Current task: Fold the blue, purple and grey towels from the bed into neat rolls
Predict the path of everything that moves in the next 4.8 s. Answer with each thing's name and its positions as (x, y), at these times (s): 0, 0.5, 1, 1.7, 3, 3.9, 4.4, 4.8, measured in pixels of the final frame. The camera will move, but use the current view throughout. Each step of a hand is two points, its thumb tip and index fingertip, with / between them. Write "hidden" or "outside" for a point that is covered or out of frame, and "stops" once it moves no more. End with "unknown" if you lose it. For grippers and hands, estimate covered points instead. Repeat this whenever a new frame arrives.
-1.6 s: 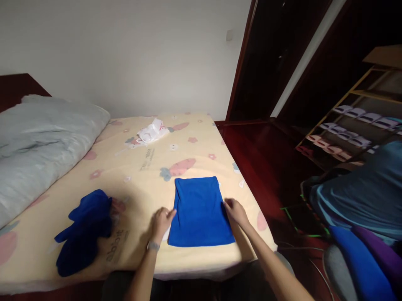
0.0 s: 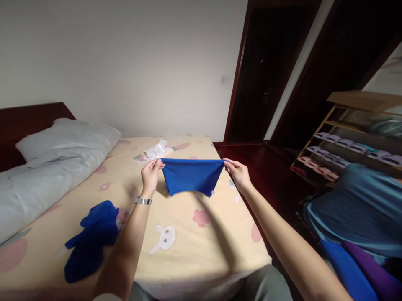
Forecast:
blue towel: (192, 176) (196, 224) (198, 233) (197, 239) (197, 229) stops
left hand: (161, 160)/(161, 160) (170, 255)/(169, 252) (169, 266)/(172, 262) (167, 275)/(172, 270) (170, 253)/(171, 246) (186, 267)/(186, 248) (178, 263)/(183, 247) (187, 258)/(189, 241)
right hand: (226, 162)/(224, 160) (230, 245)/(226, 243) (233, 263)/(228, 257) (236, 269)/(229, 265) (229, 245)/(228, 244) (201, 267)/(198, 248) (218, 260)/(217, 243) (204, 258)/(201, 241)

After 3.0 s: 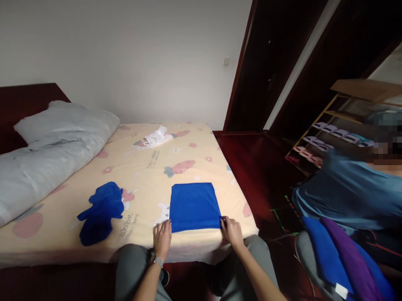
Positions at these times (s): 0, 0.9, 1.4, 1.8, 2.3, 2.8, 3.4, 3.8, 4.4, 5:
left hand: (171, 225)/(172, 221) (185, 236)/(185, 222) (178, 233)/(182, 220) (185, 229)/(188, 216) (182, 236)/(182, 221) (174, 234)/(177, 222) (168, 232)/(175, 222) (168, 232)/(175, 224) (169, 237)/(176, 229) (170, 232)/(171, 227)
right hand: (223, 220)/(222, 219) (198, 236)/(195, 222) (213, 231)/(212, 218) (200, 229)/(198, 216) (214, 234)/(213, 219) (218, 231)/(214, 219) (224, 230)/(216, 219) (225, 227)/(216, 220) (226, 233)/(218, 226) (225, 230)/(220, 226)

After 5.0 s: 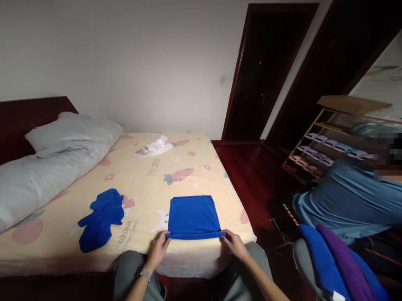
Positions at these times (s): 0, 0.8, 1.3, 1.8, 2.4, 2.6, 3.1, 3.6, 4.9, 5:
blue towel: (194, 217) (193, 215) (193, 215) (194, 213) (193, 215) (194, 213) (193, 208) (194, 215) stops
left hand: (169, 237)/(170, 233) (169, 232)/(172, 222) (186, 238)/(187, 223) (187, 238)/(189, 223) (169, 235)/(174, 223) (168, 232)/(173, 224) (169, 218)/(171, 218) (171, 226)/(171, 216) (171, 229)/(178, 219) (170, 227)/(176, 219)
right hand: (223, 235)/(219, 232) (220, 225)/(220, 218) (207, 235)/(205, 221) (198, 237)/(198, 222) (219, 233)/(213, 220) (221, 230)/(216, 220) (219, 215)/(216, 216) (221, 220)/(219, 216) (218, 225)/(213, 215) (218, 222)/(214, 215)

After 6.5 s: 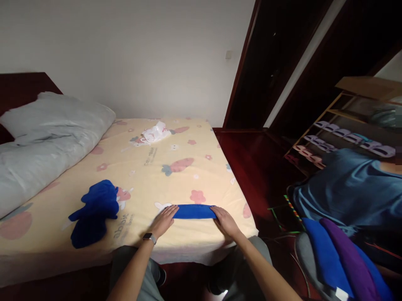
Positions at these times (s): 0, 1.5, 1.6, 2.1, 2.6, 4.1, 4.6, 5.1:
blue towel: (194, 212) (194, 203) (195, 206) (246, 223) (345, 233) hidden hidden hidden
blue towel: (100, 198) (100, 198) (100, 198) (100, 198) (100, 198) (99, 199) (125, 193) (139, 208)
blue towel: (89, 231) (89, 231) (89, 231) (89, 231) (89, 231) (84, 228) (112, 201) (104, 172)
left hand: (172, 219)/(181, 208) (172, 206)/(179, 201) (173, 209)/(180, 203) (171, 228)/(173, 216) (170, 227)/(172, 215) (112, 215)/(109, 215) (110, 186)/(112, 188) (78, 159)/(83, 159)
right hand: (216, 218)/(210, 208) (212, 206)/(207, 200) (213, 210)/(209, 204) (269, 230)/(262, 226) (351, 252)/(357, 243) unknown

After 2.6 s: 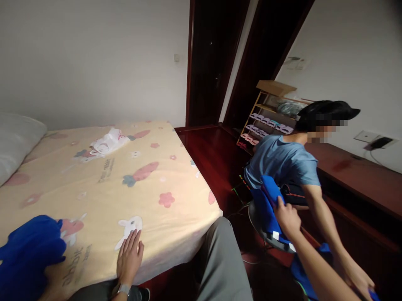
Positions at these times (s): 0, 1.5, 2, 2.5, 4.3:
blue towel: (35, 241) (26, 249) (66, 228) (90, 238) (110, 234)
blue towel: (19, 280) outside (44, 244) (15, 211) (20, 279)
left hand: (141, 244)/(141, 230) (55, 261)/(49, 263) (40, 226)/(46, 227) outside (112, 250)/(114, 247)

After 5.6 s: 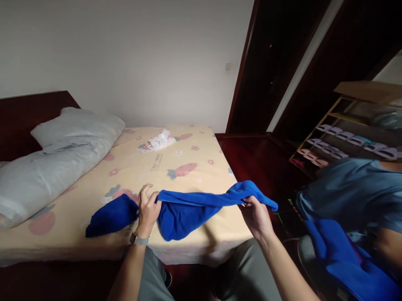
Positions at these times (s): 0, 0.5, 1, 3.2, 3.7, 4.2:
blue towel: (198, 208) (210, 209) (193, 224) (197, 230) stops
left hand: (160, 195)/(162, 193) (194, 218)/(198, 217) (168, 216)/(163, 218) (154, 224)/(154, 224) (153, 225)/(152, 227) (155, 224)/(156, 224)
right hand: (245, 198)/(252, 203) (199, 224)/(199, 219) (238, 212)/(234, 210) (322, 274)/(334, 268) unknown

